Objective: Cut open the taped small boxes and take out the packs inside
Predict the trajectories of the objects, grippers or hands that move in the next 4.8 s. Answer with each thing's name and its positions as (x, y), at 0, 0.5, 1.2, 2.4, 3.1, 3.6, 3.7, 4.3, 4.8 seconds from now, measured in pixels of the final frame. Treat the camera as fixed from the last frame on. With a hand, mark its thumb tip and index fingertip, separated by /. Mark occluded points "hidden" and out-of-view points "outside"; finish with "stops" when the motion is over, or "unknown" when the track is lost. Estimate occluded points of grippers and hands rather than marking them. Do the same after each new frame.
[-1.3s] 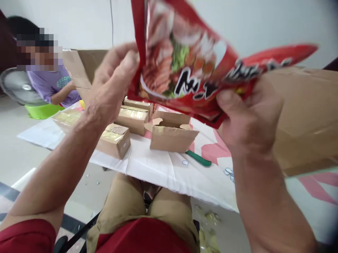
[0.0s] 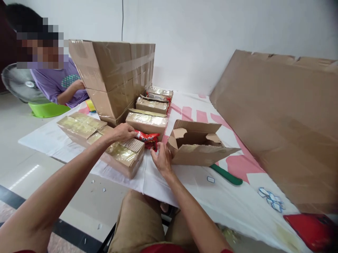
red snack pack: (147, 139) (149, 132) (154, 111) (169, 114) hidden hidden hidden hidden hidden
small open cardboard box: (198, 145) (198, 145) (198, 145) (200, 146) (152, 116) (150, 113) stops
small taped box with torn corrugated patch: (120, 154) (120, 154) (120, 154) (120, 154) (120, 154) (120, 154) (120, 154) (153, 161) (180, 166)
left hand: (135, 134)/(131, 139) (139, 136)/(140, 136) (149, 117)/(153, 115) (188, 150)/(187, 141) (142, 111)/(140, 112) unknown
right hand: (152, 150)/(155, 145) (147, 148)/(146, 137) (150, 123)/(155, 116) (220, 156)/(224, 144) (162, 125)/(167, 113) (164, 134)/(164, 128) (161, 143)/(160, 136) (176, 148)/(166, 149) (200, 167)/(195, 155)

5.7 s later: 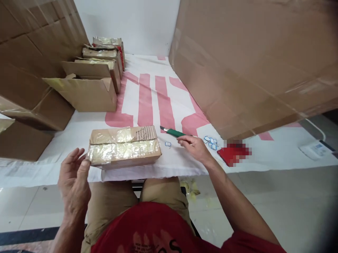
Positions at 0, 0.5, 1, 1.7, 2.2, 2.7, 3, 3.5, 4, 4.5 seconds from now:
small taped box with torn corrugated patch: (125, 147) (126, 147) (126, 148) hidden hidden (122, 149) (124, 148) (123, 148) (123, 147) (131, 145)
green utility knife: (174, 133) (174, 133) (174, 133) (174, 133) (174, 133) (174, 133) (174, 133) (174, 133) (174, 133) (179, 125)
small blue-edged white label: (168, 144) (168, 144) (167, 145) (219, 141) (214, 142) hidden hidden hidden hidden hidden
left hand: (87, 158)/(78, 148) (106, 145)/(107, 141) (105, 146)/(107, 142) unknown
right hand: (180, 139)/(176, 138) (171, 141)/(169, 141) (172, 143)/(170, 143) (221, 142)/(214, 142) (216, 144)/(212, 142) (219, 138)/(214, 132) (180, 148)/(174, 146) (207, 179)/(201, 177) (209, 165)/(203, 164) (182, 128)/(178, 125)

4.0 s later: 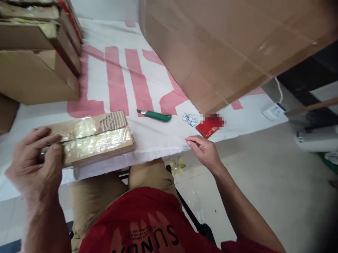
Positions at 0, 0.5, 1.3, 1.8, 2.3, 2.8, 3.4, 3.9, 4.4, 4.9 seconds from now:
small taped box with torn corrugated patch: (89, 139) (101, 135) (101, 135) (98, 136) (103, 136) (96, 136) (98, 134) (92, 136) (88, 138) (84, 133)
green utility knife: (155, 115) (158, 104) (120, 128) (102, 137) (139, 120) (136, 113) (122, 122) stops
left hand: (62, 145)/(60, 132) (55, 144)/(58, 132) (57, 149)/(59, 133) (56, 148)/(57, 132) (58, 150)/(58, 133) (51, 157)/(38, 145) (52, 161)/(42, 149) (46, 158)/(41, 145) (47, 172)/(22, 149) (48, 164)/(10, 140)
right hand: (187, 141)/(183, 140) (158, 106)/(155, 105) (118, 131)/(132, 128) (106, 140)/(112, 134) (136, 119)/(143, 120) (134, 111)/(132, 102) (107, 92)/(121, 104) (94, 136)/(95, 127) (90, 144)/(86, 144) (74, 150)/(71, 150)

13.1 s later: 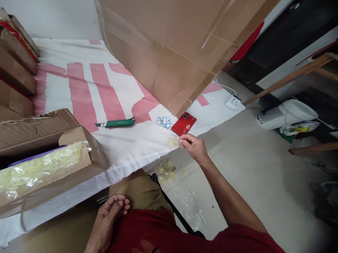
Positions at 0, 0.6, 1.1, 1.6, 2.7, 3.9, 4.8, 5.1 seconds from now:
small taped box with torn corrugated patch: (48, 162) (48, 162) (28, 179) (67, 162) (55, 160) stops
purple tissue pack: (34, 157) (34, 157) (34, 157) (37, 167) hidden hidden outside outside
left hand: (124, 199)/(124, 199) outside outside outside unknown
right hand: (179, 139)/(178, 140) (75, 162)/(60, 149) outside (50, 168)/(36, 159) unknown

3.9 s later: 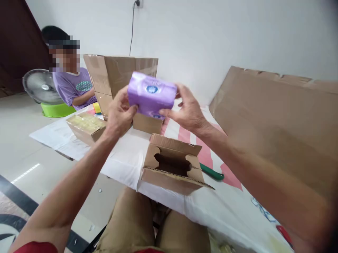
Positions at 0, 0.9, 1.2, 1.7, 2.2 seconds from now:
small taped box with torn corrugated patch: (172, 167) (172, 167) (172, 167) (172, 164) (150, 154)
purple tissue pack: (152, 95) (144, 131) stops
left hand: (139, 107)/(136, 89) (137, 142)/(134, 133) (141, 186)/(138, 158) (156, 166)/(146, 151) (133, 151)/(131, 146)
right hand: (156, 114)/(165, 85) (172, 122)/(173, 122) (208, 184)/(201, 164) (193, 171)/(200, 141) (164, 167)/(167, 146)

